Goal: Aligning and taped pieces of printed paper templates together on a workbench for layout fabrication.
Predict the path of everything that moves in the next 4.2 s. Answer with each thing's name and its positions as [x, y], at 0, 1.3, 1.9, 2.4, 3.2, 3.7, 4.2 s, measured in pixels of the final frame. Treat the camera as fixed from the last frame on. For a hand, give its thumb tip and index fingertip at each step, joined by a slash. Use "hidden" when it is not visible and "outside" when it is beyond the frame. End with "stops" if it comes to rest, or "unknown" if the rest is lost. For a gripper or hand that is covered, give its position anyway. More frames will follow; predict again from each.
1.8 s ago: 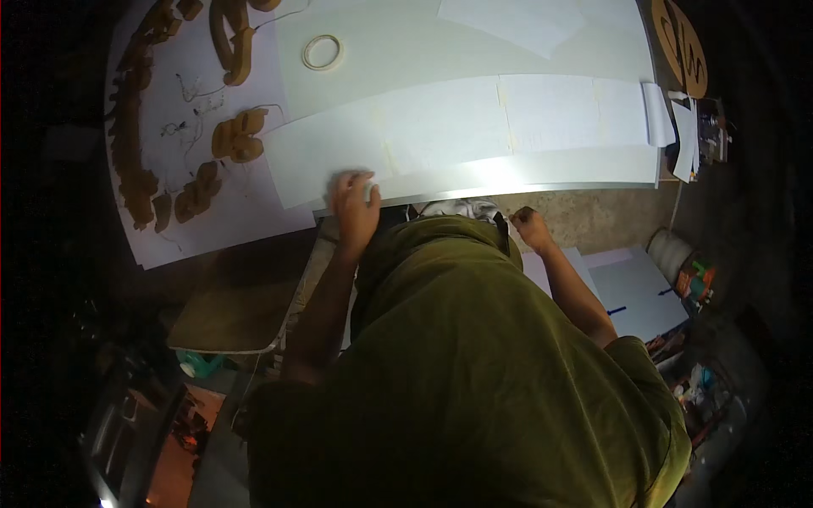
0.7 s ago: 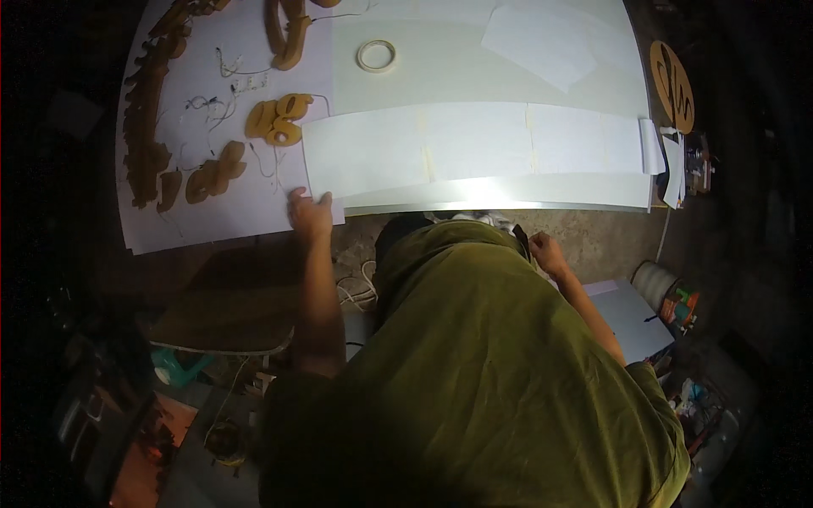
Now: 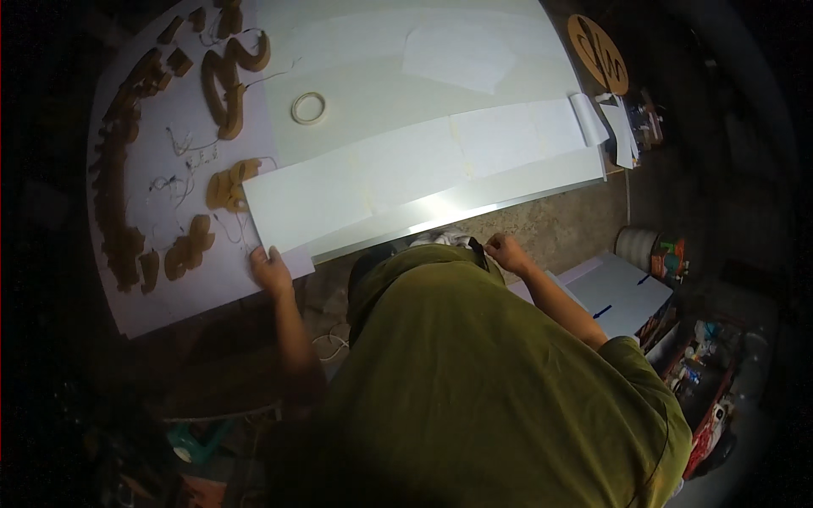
long strip of taped paper sheets: [426, 160] [489, 140] [467, 141] [467, 141] [467, 141] [438, 163] [429, 167]
left hand: [272, 247]/[261, 246] [399, 218]/[390, 216] [354, 207]/[349, 205] [540, 149]/[551, 143] [461, 187]/[455, 180] [362, 226]/[346, 229] [329, 235]/[310, 258]
right hand: [484, 247]/[489, 245] [510, 173]/[512, 175] [524, 208]/[528, 209] [523, 215]/[526, 215] [524, 220]/[527, 221] [524, 194]/[525, 198] [525, 182]/[525, 185]

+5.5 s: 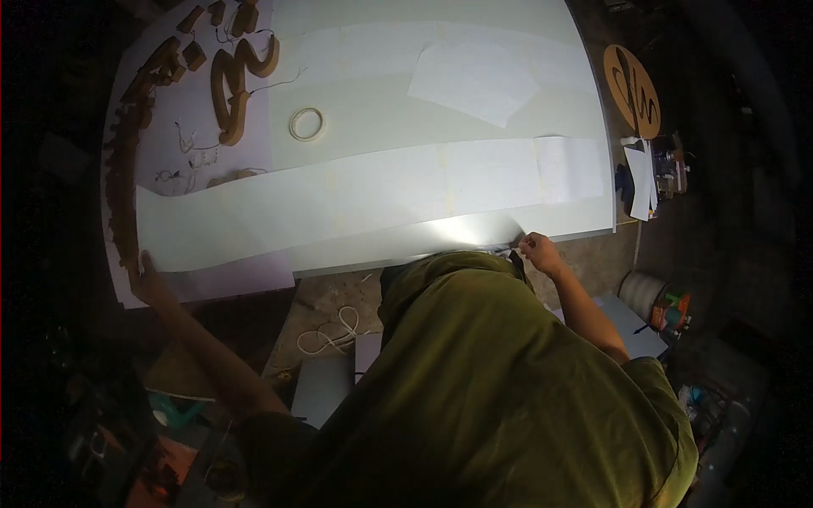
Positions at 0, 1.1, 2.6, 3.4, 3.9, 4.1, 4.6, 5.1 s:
long strip of taped paper sheets: [349, 194] [451, 173] [407, 194] [424, 189] stops
white paper template sheet: [485, 76] [485, 76] [485, 76] [485, 76] [483, 87] [485, 84] [509, 74] [562, 105]
left hand: [140, 253]/[134, 252] [321, 227]/[280, 219] [256, 227]/[242, 216] [371, 293]/[358, 280] [414, 294]/[402, 283] [397, 223]/[385, 217] [405, 110]/[372, 99] [404, 107]/[374, 99]
right hand: [519, 245]/[523, 245] [505, 244]/[510, 244] [518, 240]/[522, 242] [515, 96]/[523, 87] [501, 92]/[516, 79] [504, 95]/[515, 84] [538, 96]/[549, 90] [587, 132]/[591, 134]

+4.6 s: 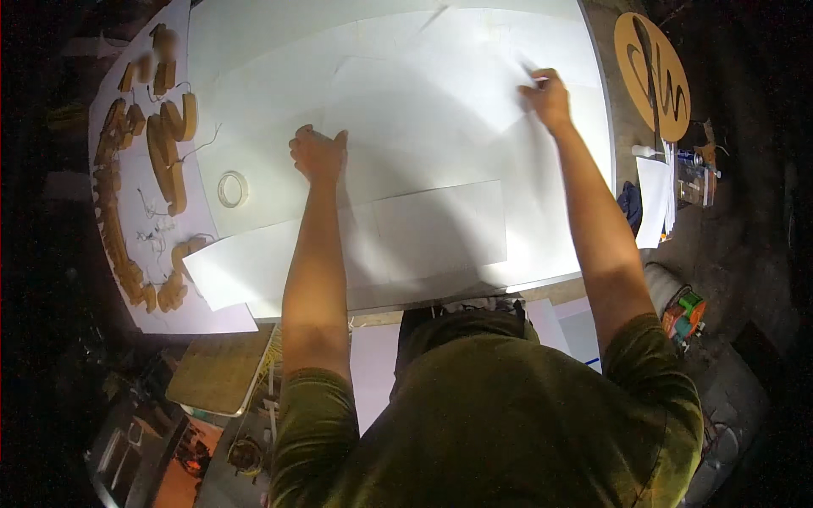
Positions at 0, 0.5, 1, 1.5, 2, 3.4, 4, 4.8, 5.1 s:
long strip of taped paper sheets: [349, 244] [349, 244] [349, 244] [376, 246] stops
white paper template sheet: [467, 70] [548, 103] [569, 133] [569, 184] [540, 214] [542, 208] stops
white paper template sheet: [381, 112] [395, 109] [452, 159] stops
left hand: [343, 135]/[305, 128] [342, 131]/[311, 125] [389, 236]/[354, 231] [463, 269]/[453, 244] [465, 272]/[454, 247] [490, 235]/[482, 211] [487, 229]/[487, 206] [489, 237]/[490, 206] [488, 238]/[490, 203]
right hand: [519, 89]/[535, 78] [588, 131]/[594, 133] [604, 150]/[605, 145] [602, 169]/[599, 163] [571, 174]/[568, 165] [575, 172]/[571, 167] [571, 171]/[573, 154] [578, 212]/[578, 205] [580, 212]/[578, 204]

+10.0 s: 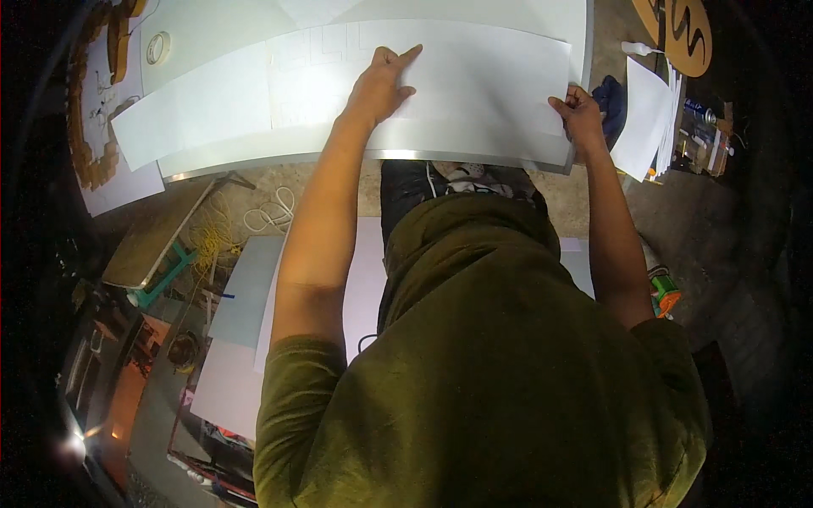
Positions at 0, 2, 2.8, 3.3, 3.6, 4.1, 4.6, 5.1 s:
left hand: [408, 91]/[418, 48] [412, 106]/[418, 48] stops
right hand: [548, 99]/[551, 93] [548, 97]/[552, 92] [548, 97]/[554, 94] [548, 97]/[556, 93] [548, 96]/[556, 94] [547, 98]/[555, 94] [552, 97]/[572, 83] [533, 112]/[537, 86]

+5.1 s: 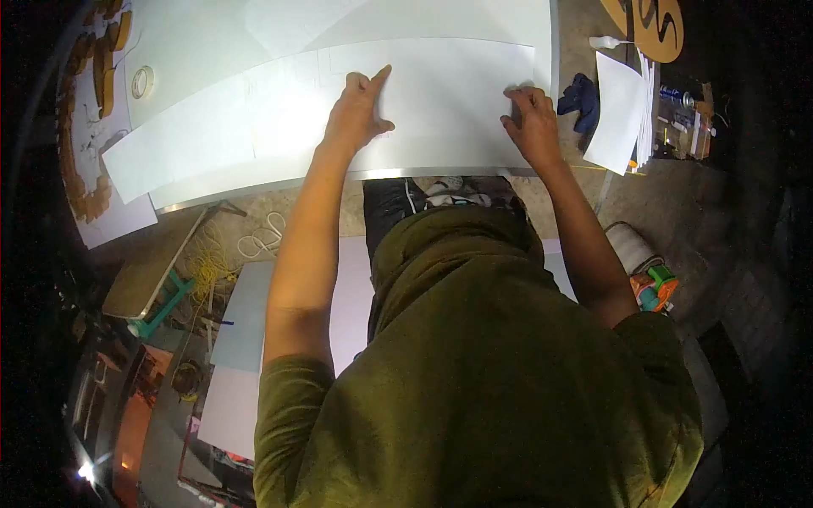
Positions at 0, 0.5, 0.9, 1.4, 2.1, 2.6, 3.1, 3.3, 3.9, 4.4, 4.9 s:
roll of masking tape: [144, 83] [144, 83] [144, 83] [144, 83] [144, 83] [144, 83] [149, 84] [144, 83] [305, 151] [449, 225] [403, 269]
left hand: [387, 127]/[386, 69] [386, 126]/[386, 69] [389, 119]/[385, 66] [347, 99]/[341, 73] [340, 94]/[341, 75] [224, 112]/[212, 99] [164, 97]/[159, 90] [161, 92]/[156, 90] [345, 170]/[336, 151] [441, 229]/[436, 203] [410, 240]/[393, 235]
right hand: [508, 119]/[509, 92] [517, 121]/[521, 95] [543, 113]/[552, 94] [547, 109]/[555, 95] [541, 101]/[550, 88] [500, 89]/[501, 73] [457, 107]/[455, 89] [410, 98]/[406, 80] [362, 157]/[349, 130] [471, 192]/[476, 186] [516, 193]/[523, 187]

